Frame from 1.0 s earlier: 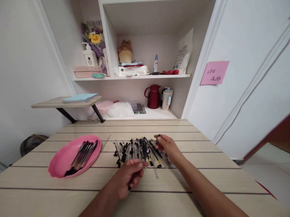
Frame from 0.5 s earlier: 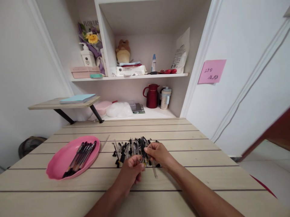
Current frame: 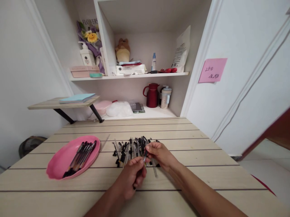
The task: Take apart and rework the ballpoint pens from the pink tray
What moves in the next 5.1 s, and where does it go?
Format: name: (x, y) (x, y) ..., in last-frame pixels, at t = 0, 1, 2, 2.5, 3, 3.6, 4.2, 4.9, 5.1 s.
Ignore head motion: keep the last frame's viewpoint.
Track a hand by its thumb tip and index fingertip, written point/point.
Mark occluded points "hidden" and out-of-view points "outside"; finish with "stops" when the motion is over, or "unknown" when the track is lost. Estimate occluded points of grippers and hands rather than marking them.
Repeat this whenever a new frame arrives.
clear ballpoint pen with black end: (141, 168) (139, 164) (138, 161) (136, 164) (136, 162) (136, 162) (135, 159) stops
thin pen refill with black tip: hidden (150, 138) (144, 146) hidden hidden hidden hidden hidden hidden
left hand: (144, 160)/(148, 162) (142, 160)/(147, 160) (142, 156)/(145, 155) (141, 156)/(145, 158) (141, 156)/(144, 156) (141, 156)/(144, 156) (139, 153)/(142, 152) stops
right hand: (146, 147)/(147, 150) (151, 128)/(151, 129) (139, 135)/(140, 137) (145, 136)/(145, 136) (140, 141)/(142, 145) (139, 142)/(141, 144) (140, 142)/(142, 144) (140, 142)/(142, 144) (139, 144)/(142, 146)

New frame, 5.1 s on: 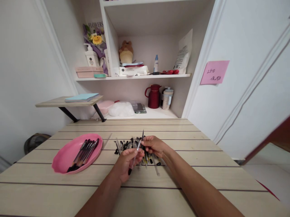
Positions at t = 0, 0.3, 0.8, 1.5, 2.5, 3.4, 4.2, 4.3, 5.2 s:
clear ballpoint pen with black end: hidden hidden hidden hidden hidden (117, 139) (134, 150) (133, 152) (131, 157)
clear ballpoint pen with black end: hidden hidden hidden hidden hidden (111, 140) (124, 157) (124, 157) (127, 158)
left hand: (139, 151)/(141, 150) (139, 151)/(142, 151) (138, 151)/(141, 149) (132, 149)/(131, 145) (105, 139)/(104, 132) (114, 146)/(112, 147) (134, 156)/(130, 156) (133, 156)/(130, 155) (134, 152)/(135, 156)
right hand: (141, 143)/(143, 145) (141, 142)/(140, 142) (142, 139)/(141, 140) (143, 146)/(144, 147) (144, 142)/(144, 145) (137, 138)/(138, 143) (144, 141)/(146, 142) (144, 137)/(146, 141) (139, 138)/(138, 139)

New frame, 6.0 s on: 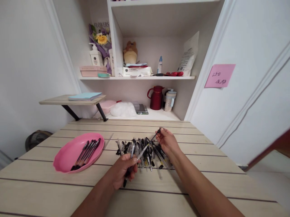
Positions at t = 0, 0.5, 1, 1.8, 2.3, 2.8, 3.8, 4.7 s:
clear ballpoint pen with black end: (130, 161) (127, 161) (129, 161) (133, 156) (134, 166) (134, 161) (134, 161) (135, 165)
thin pen refill with black tip: (155, 136) (147, 136) (156, 132) hidden hidden hidden hidden hidden
right hand: (160, 128)/(161, 130) (153, 137)/(155, 139) (154, 131)/(155, 136) (139, 140)/(140, 143) (154, 133)/(154, 131) (143, 140)/(145, 146) (140, 142)/(140, 144) (154, 130)/(154, 131)

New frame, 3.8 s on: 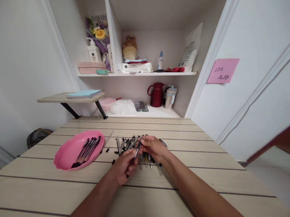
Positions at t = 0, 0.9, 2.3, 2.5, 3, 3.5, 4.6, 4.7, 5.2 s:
left hand: (137, 150)/(139, 153) (138, 153)/(142, 158) (138, 151)/(140, 155) (139, 152)/(140, 155) (141, 155)/(143, 158) (137, 152)/(136, 149) (117, 147)/(117, 146) (114, 146)/(115, 145) (95, 143)/(93, 146)
right hand: (140, 140)/(140, 141) (154, 127)/(154, 128) (150, 137)/(151, 137) (150, 134)/(151, 138) (151, 133)/(152, 132) (149, 138)/(147, 139) (139, 149)/(138, 152) stops

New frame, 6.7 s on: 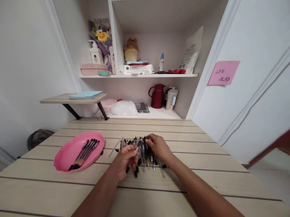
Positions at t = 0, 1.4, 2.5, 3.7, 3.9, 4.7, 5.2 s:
thin pen refill with black tip: hidden hidden (146, 141) (152, 138) (162, 133) hidden hidden
left hand: (138, 152)/(137, 147) (140, 151)/(141, 154) (139, 151)/(143, 154) (142, 154)/(142, 158) (139, 153)/(137, 156) (134, 147)/(136, 146) (89, 144)/(87, 140)
right hand: (147, 140)/(146, 141) (144, 137)/(143, 142) (152, 133)/(154, 135) (160, 128)/(160, 129) (170, 126)/(169, 125) (151, 137)/(151, 144) (153, 137)/(152, 140)

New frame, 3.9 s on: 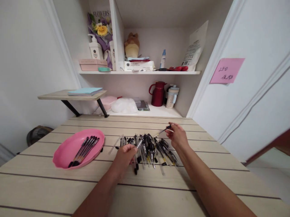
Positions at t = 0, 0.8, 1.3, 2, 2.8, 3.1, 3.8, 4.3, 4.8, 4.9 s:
clear ballpoint pen with black end: hidden hidden hidden (129, 138) (132, 158) (133, 158) (140, 153) (140, 151) (139, 153) (139, 150)
left hand: (139, 150)/(137, 154) (134, 145)/(135, 143) (88, 141)/(86, 138) (127, 142)/(124, 142) (139, 150)/(135, 153) (141, 149)/(139, 148) (145, 144)/(148, 149) (145, 144)/(147, 150) (143, 142)/(144, 150) (144, 143)/(142, 148)
right hand: (170, 124)/(170, 123) (151, 135)/(151, 141) (153, 135)/(152, 138) (146, 133)/(143, 136) (153, 131)/(153, 133) (149, 136)/(151, 140) (150, 135)/(149, 135) (148, 134)/(148, 136) stops

